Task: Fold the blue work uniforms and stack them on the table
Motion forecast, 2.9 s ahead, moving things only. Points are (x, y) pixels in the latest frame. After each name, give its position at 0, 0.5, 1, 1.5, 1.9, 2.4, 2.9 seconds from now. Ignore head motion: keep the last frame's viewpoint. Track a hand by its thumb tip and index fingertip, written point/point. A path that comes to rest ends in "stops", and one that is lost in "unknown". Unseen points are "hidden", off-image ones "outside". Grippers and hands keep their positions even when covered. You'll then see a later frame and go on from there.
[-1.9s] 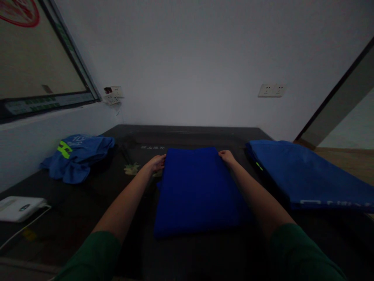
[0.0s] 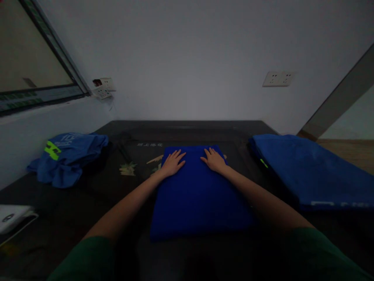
left hand: (184, 161)/(185, 153) (177, 161)/(173, 153) (182, 188)/(181, 173) (192, 227)/(200, 204) (194, 233)/(196, 200) (184, 198)/(184, 182) (172, 168)/(172, 168)
right hand: (202, 156)/(206, 149) (215, 156)/(217, 148) (223, 183)/(223, 170) (217, 211)/(211, 192) (213, 218)/(207, 195) (218, 207)/(214, 187) (230, 182)/(226, 176)

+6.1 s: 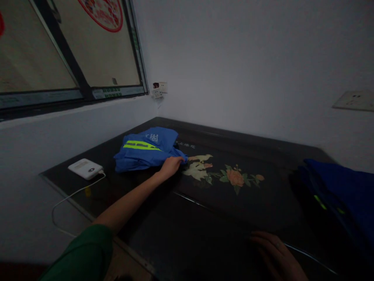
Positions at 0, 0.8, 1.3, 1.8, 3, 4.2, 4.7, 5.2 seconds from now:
blue work shirt with neon reflective stripe: (149, 150) (200, 202) (197, 200) (236, 239) (218, 227) hidden (355, 80) (305, 167)
left hand: (181, 162)/(186, 162) (150, 214)/(161, 203) (165, 197)/(168, 195) (192, 173)/(191, 172) (201, 156)/(201, 159) unknown
right hand: (260, 253)/(249, 241) (292, 265)/(278, 245) (263, 234)/(260, 235) (322, 221)/(323, 222) (251, 202)/(250, 200) unknown

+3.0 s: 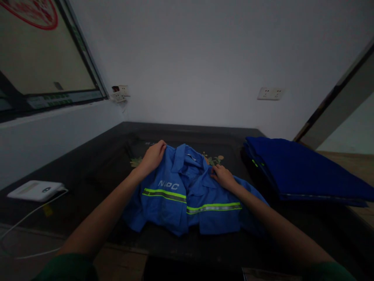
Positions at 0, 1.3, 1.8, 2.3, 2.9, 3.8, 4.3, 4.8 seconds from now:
blue work shirt with neon reflective stripe: (188, 199) hidden (228, 84) (216, 136) (203, 141) (203, 141) (203, 141) (198, 142)

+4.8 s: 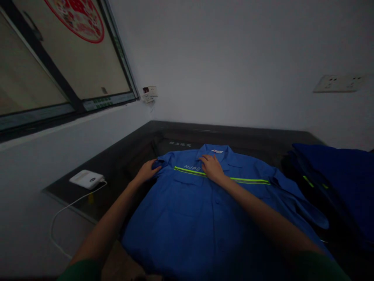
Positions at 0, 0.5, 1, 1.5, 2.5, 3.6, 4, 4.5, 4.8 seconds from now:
left hand: (160, 165)/(159, 162) (162, 168)/(162, 161) (137, 155)/(137, 155) (148, 164)/(147, 166) (156, 163)/(161, 158) (179, 153)/(178, 145) (238, 161)/(234, 154) (238, 160)/(233, 154) (231, 154)/(230, 148)
right hand: (204, 165)/(199, 158) (195, 161)/(195, 156) unknown

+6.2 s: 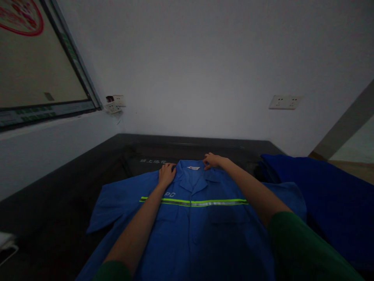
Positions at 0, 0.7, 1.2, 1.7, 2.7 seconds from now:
left hand: (175, 168)/(176, 165) (207, 187)/(208, 177) (208, 187)/(209, 178) (208, 187)/(209, 177) (183, 179)/(182, 170)

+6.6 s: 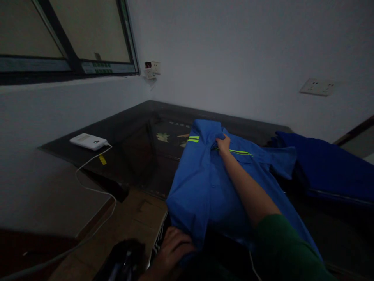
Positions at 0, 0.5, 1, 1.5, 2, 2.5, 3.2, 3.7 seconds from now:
blue work shirt with neon reflective stripe: (217, 181) (217, 180) (218, 180) (212, 181) (209, 176) stops
left hand: (190, 254)/(197, 248) (173, 230)/(171, 217) (176, 229)/(169, 217) (189, 134)/(190, 133) (207, 126)/(205, 128) (204, 125)/(203, 127) (202, 131)/(204, 130) (201, 138)/(201, 133)
right hand: (216, 136)/(217, 132) (214, 140)/(214, 138) (214, 142)/(212, 139) (216, 140)/(219, 136) (220, 144)/(216, 140) (222, 149)/(220, 143) (215, 150)/(209, 143) (210, 149)/(207, 150)

